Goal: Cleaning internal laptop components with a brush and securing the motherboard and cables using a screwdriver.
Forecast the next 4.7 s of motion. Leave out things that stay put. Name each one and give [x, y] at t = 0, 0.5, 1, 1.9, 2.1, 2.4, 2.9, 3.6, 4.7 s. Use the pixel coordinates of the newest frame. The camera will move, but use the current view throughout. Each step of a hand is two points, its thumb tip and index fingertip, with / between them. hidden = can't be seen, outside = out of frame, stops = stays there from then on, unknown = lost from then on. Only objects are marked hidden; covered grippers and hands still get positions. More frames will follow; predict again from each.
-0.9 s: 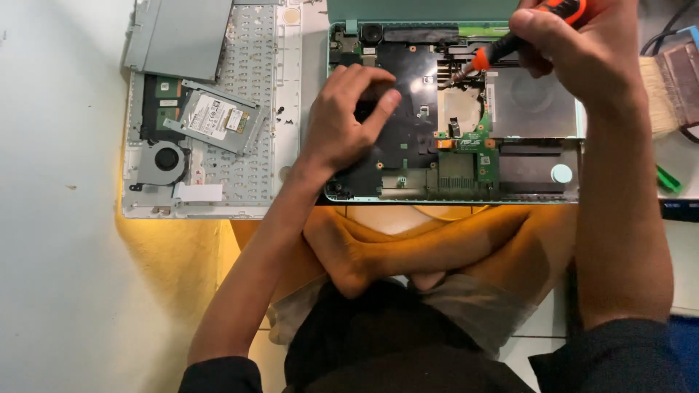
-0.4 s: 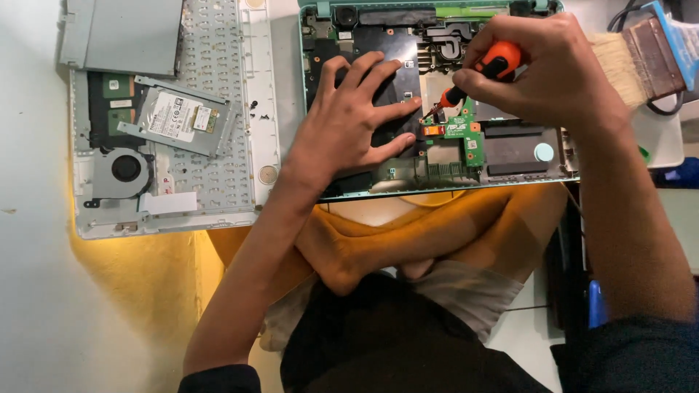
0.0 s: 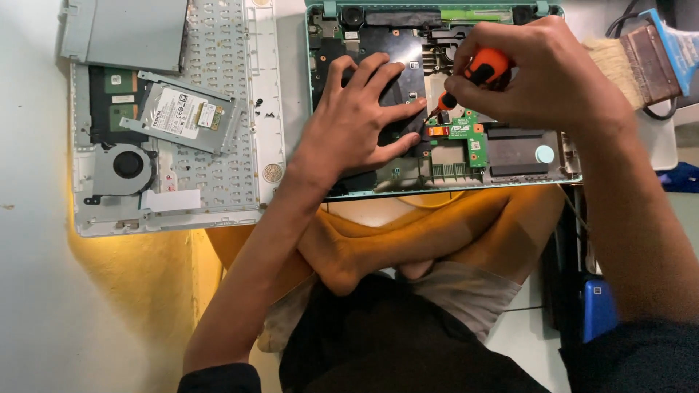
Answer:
orange and black screwdriver: [469, 82] [456, 82] [459, 95] [447, 73] [442, 65] [439, 79] [447, 77] [453, 72] [457, 94]
left hand: [418, 137]/[423, 101] [416, 135]/[423, 98] [436, 118]/[433, 98] [443, 107]/[431, 97] [442, 113]/[441, 88] [439, 108]/[450, 94] [446, 106]/[440, 107] [439, 96]/[442, 94] [444, 124]/[447, 104]
right hand: [449, 87]/[462, 70] [428, 90]/[475, 68] [435, 58]/[503, 97] [429, 74]/[458, 60] [418, 71]/[471, 61] [439, 105]/[451, 65] [434, 82]/[463, 74] [430, 85]/[459, 56] [439, 114]/[450, 99]

